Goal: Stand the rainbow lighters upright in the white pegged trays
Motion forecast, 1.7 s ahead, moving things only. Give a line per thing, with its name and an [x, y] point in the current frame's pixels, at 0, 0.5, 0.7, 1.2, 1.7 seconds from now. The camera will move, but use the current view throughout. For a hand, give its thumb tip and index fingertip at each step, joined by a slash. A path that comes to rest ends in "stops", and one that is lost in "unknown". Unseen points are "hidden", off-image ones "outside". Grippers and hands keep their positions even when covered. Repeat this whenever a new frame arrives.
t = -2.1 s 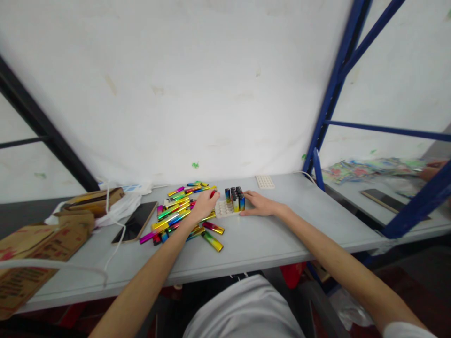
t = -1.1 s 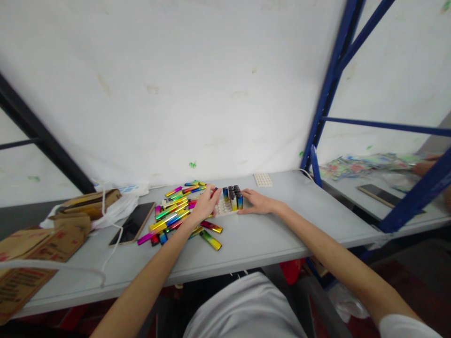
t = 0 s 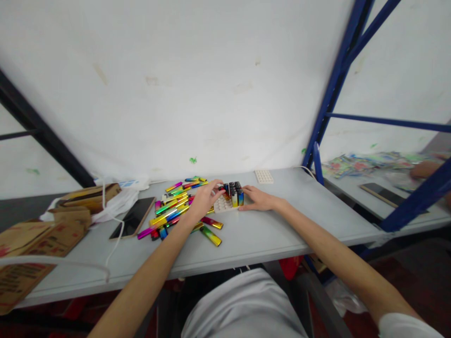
left hand: [225, 191]/[224, 187] [226, 192]/[229, 188] [223, 189]/[226, 183] [205, 179]/[202, 175] unknown

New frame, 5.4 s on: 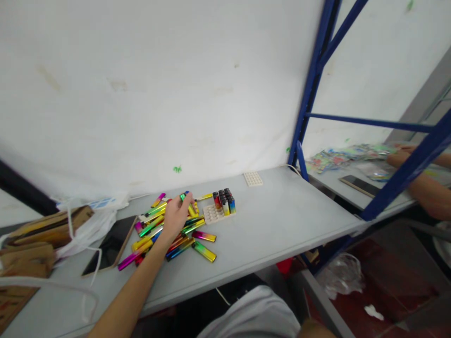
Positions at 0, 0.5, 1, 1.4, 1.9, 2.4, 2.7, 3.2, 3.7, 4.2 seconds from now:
green and gold lighter: [183, 197] [190, 197] [194, 200] [196, 204] [193, 202] [201, 190] [212, 200] [218, 200] stops
left hand: [194, 191]/[195, 203] [200, 191]/[202, 199] [202, 195]/[195, 210] [201, 199]/[198, 208] [203, 195]/[197, 205] [210, 186]/[205, 188] [215, 190]/[217, 192] [220, 202]/[220, 194] [212, 202]/[210, 190] [189, 201]/[190, 201]

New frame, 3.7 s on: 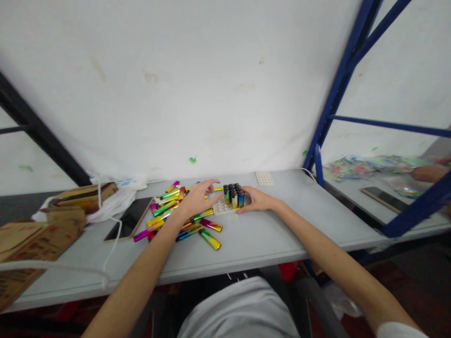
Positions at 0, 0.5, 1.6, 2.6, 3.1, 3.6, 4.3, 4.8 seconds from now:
blue and gold lighter: hidden hidden [201, 180] [206, 185] [218, 191] [227, 196] stops
left hand: [221, 195]/[220, 183] [199, 192]/[200, 193] [211, 177]/[207, 182] [216, 183]/[210, 191] [223, 184]/[221, 188] [230, 197]/[230, 194] [220, 187]/[218, 185] [201, 189]/[201, 193]

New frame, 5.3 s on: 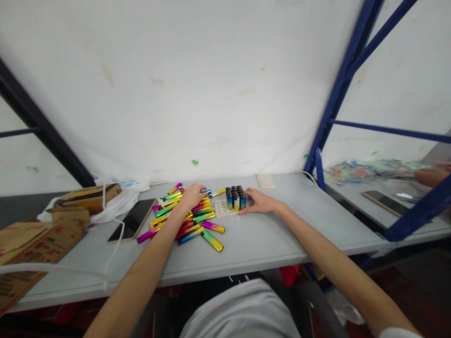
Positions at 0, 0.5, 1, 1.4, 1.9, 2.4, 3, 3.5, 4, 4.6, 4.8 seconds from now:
blue and gold lighter: [206, 192] [205, 176] [210, 184] [211, 190] [217, 190] [228, 198] [231, 202] stops
left hand: [207, 193]/[207, 191] [208, 178]/[208, 177] [218, 181]/[213, 193] [217, 188]/[211, 197] [226, 187]/[220, 197] [232, 193]/[230, 195] [237, 200]/[233, 197] [236, 201]/[232, 199] [237, 201]/[236, 197] [214, 195]/[215, 192] [216, 197]/[216, 197]

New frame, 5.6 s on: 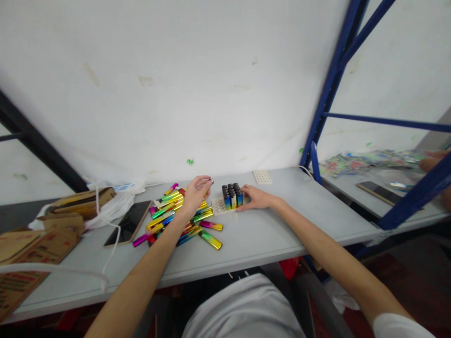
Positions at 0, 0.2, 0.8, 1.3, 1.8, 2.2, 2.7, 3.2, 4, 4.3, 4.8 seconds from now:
silver and gold lighter: [209, 185] [212, 185] [208, 189] [208, 188] [216, 189] [219, 192] stops
silver and gold lighter: hidden hidden hidden hidden hidden hidden hidden hidden [201, 196] [202, 183] [205, 189]
left hand: [214, 181]/[211, 179] [218, 183]/[216, 186] [210, 180]/[208, 194] [208, 181]/[210, 191] [219, 185]/[219, 184] [221, 190]/[221, 189] [221, 194]/[221, 197] [204, 206]/[205, 205] [209, 207]/[204, 206] [207, 185]/[206, 184] [212, 186]/[208, 188]

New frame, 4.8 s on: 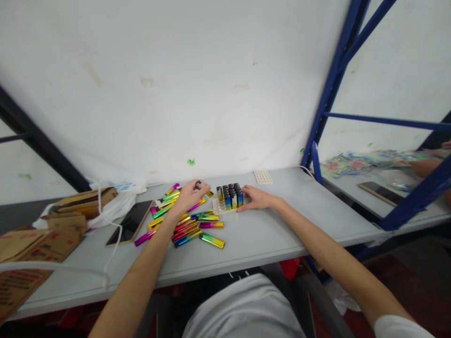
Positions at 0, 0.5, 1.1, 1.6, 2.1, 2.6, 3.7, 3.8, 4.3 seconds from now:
silver and gold lighter: [205, 189] [209, 189] [203, 187] [203, 187] [201, 185] [209, 189] [220, 196] stops
left hand: [212, 186]/[209, 188] [216, 188]/[213, 191] [207, 186]/[201, 196] [211, 185]/[203, 195] [209, 183]/[203, 192] [212, 182]/[213, 189] [222, 194]/[223, 190] [223, 195]/[223, 189] [202, 189]/[205, 185]

